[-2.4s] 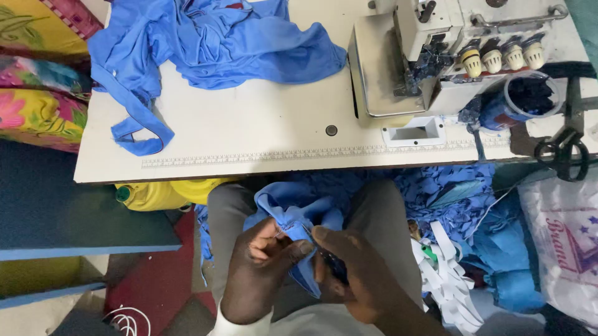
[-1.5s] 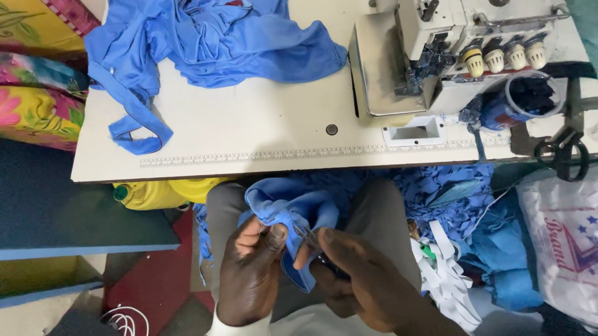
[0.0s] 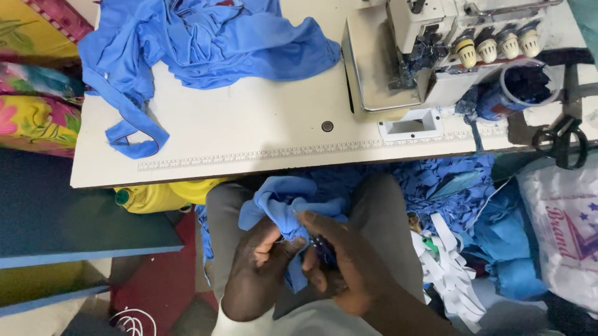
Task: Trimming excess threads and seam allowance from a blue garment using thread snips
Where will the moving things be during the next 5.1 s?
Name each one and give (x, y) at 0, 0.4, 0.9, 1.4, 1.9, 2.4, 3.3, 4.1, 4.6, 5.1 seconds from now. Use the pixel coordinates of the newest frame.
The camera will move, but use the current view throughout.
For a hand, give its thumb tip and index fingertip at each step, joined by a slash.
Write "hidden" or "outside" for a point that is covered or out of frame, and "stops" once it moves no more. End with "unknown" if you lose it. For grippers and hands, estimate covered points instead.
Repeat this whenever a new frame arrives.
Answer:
blue garment: (290, 215) (287, 220) (289, 218) (292, 219) (291, 236) (299, 236) (284, 218) (255, 220) (252, 231) (253, 229)
dark-handled thread snips: (320, 245) (324, 226) (315, 247) (316, 245) (318, 229) (394, 159) (319, 235) (282, 234) (283, 247) (289, 246)
left hand: (302, 237)/(309, 224) (287, 231)/(294, 229) (285, 229)/(290, 235) (299, 235)/(305, 235) (290, 231)/(277, 256) (279, 230)/(273, 253) (272, 220)/(276, 239) (257, 224)/(246, 244) (251, 233)/(252, 239) (248, 233)/(248, 243)
right hand: (307, 213)/(307, 266) (328, 202)/(306, 239) (322, 226)/(287, 259) (316, 230)/(318, 274) (296, 233)/(294, 219) (366, 163)/(372, 179) (291, 240)/(293, 209) (290, 230)/(259, 252) (286, 232)/(260, 267) (286, 225)/(304, 275)

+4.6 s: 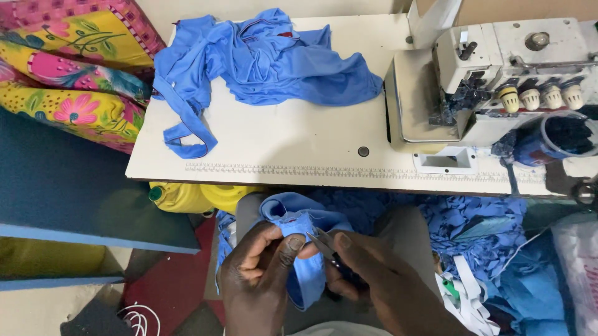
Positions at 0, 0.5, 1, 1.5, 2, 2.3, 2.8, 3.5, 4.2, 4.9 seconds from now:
blue garment: (303, 235) (303, 234) (304, 237) (314, 248) (303, 232) (307, 231) (310, 233) (311, 236) (320, 246) (309, 234)
dark-handled thread snips: (331, 253) (335, 254) (329, 248) (344, 242) (334, 249) (334, 251) (331, 248) (336, 249) (381, 216) (340, 252)
left hand: (300, 237)/(300, 243) (297, 236)/(296, 246) (303, 239)/(309, 254) (312, 238)/(314, 246) (301, 236)/(299, 245) (298, 237)/(291, 251) (306, 237)/(320, 252) (310, 236)/(320, 248) (307, 239)/(303, 251) (308, 237)/(314, 248)
right hand: (338, 239)/(306, 269) (335, 233)/(345, 282) (338, 239)/(307, 263) (350, 215)/(321, 256) (344, 238)/(306, 252) (343, 239)/(307, 256) (339, 238)/(315, 261) (346, 237)/(322, 267) (402, 197)/(357, 222) (345, 237)/(327, 270)

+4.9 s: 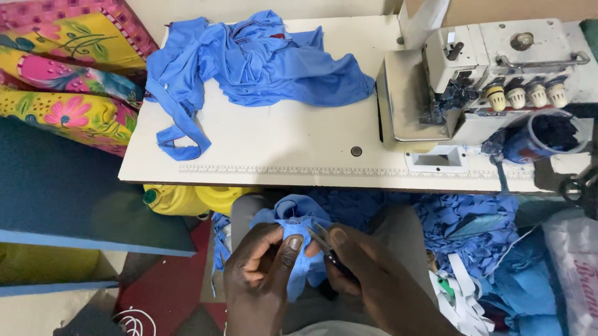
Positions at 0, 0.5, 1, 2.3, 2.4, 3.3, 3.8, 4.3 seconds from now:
dark-handled thread snips: (330, 250) (351, 236) (328, 254) (313, 255) (317, 255) (325, 241) (331, 236) (398, 196)
left hand: (298, 236)/(304, 247) (293, 238)/(290, 251) (295, 238)/(284, 250) (291, 235)/(284, 242) (292, 235)/(287, 246) (277, 235)/(270, 228) (275, 233)/(265, 223) (248, 218)/(243, 211)
right hand: (334, 235)/(318, 268) (362, 214)/(326, 244) (334, 231)/(308, 257) (324, 244)/(303, 276) (322, 241)/(316, 270) (310, 243)/(304, 250) (313, 235)/(315, 255) (380, 197)/(372, 219)

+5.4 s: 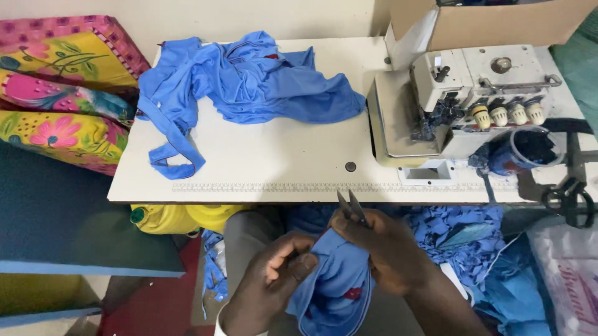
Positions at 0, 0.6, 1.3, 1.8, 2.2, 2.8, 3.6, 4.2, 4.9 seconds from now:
blue garment: (335, 280) (337, 275) (297, 269) (303, 263) (300, 254) (303, 252) (299, 260) (299, 257) (336, 289)
dark-handled thread snips: (354, 211) (366, 209) (332, 259) (333, 229) (310, 267) (312, 264) (320, 249) (322, 257) (367, 234)
left hand: (314, 258)/(323, 251) (306, 266)/(303, 253) (305, 263)/(306, 234) (293, 251)/(292, 233) (291, 254)/(291, 232) (285, 259)/(292, 236) (293, 251)/(288, 228) (316, 275)/(324, 269) (321, 281)/(322, 281)
right hand: (336, 220)/(336, 233) (345, 217)/(347, 230) (304, 252)/(303, 259) (341, 243)/(315, 226) (313, 272)/(303, 254) (310, 270)/(299, 260) (309, 254)/(305, 240) (311, 261)/(323, 269) (347, 234)/(357, 256)

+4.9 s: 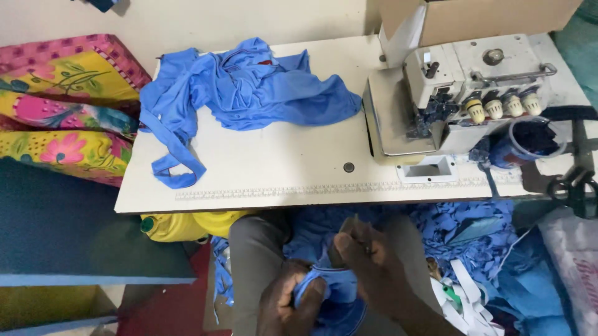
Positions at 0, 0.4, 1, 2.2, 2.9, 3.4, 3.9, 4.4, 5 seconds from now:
blue garment: (332, 291) (325, 265) (312, 257) (312, 259) (310, 267) (312, 286) (321, 286) (318, 281) (311, 266)
dark-handled thread snips: (360, 235) (356, 219) (317, 271) (313, 276) (326, 264) (319, 256) (340, 249) (339, 238) (313, 277)
left hand: (318, 284)/(320, 283) (307, 265)/(309, 253) (298, 263)/(310, 261) (292, 270)/(298, 265) (303, 280)/(300, 272) (309, 271)/(309, 274) (308, 282)/(313, 271) (296, 266)/(308, 261) (297, 266)/(299, 264)
right hand: (340, 236)/(351, 258) (350, 221)/(341, 238) (324, 273)/(306, 275) (317, 278)/(306, 288) (327, 246)/(345, 285) (304, 262)/(315, 269) (324, 248)/(325, 263) (316, 242)/(323, 250) (321, 283)/(300, 272)

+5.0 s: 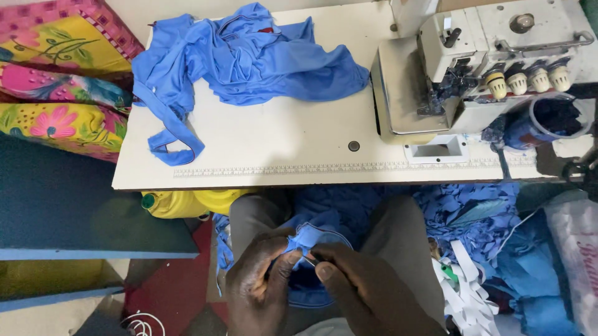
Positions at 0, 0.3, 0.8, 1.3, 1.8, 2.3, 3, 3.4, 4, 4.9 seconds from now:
blue garment: (311, 250) (314, 248) (312, 252) (312, 259) (331, 261) (316, 256) (306, 257) (287, 263) (300, 264) (299, 247)
dark-handled thread snips: (313, 261) (314, 260) (319, 254) (331, 241) (413, 166) (401, 171) (368, 214) (309, 226) (316, 240) (336, 216)
left hand: (296, 250)/(298, 248) (294, 255)/(303, 247) (301, 263)/(312, 258) (295, 246)/(297, 251) (286, 310)/(294, 297) (234, 244)/(257, 248) (240, 250)/(262, 252) (247, 230)/(256, 240) (281, 230)/(290, 232) (273, 221)/(278, 245)
right hand: (321, 268)/(300, 256) (318, 269)/(304, 261) (327, 234)/(319, 285) (310, 244)/(316, 247) (400, 157)/(385, 182) (383, 167)/(372, 187) (340, 220)/(332, 208) (288, 231)/(288, 237) (294, 244)/(302, 246) (316, 215)/(312, 207)

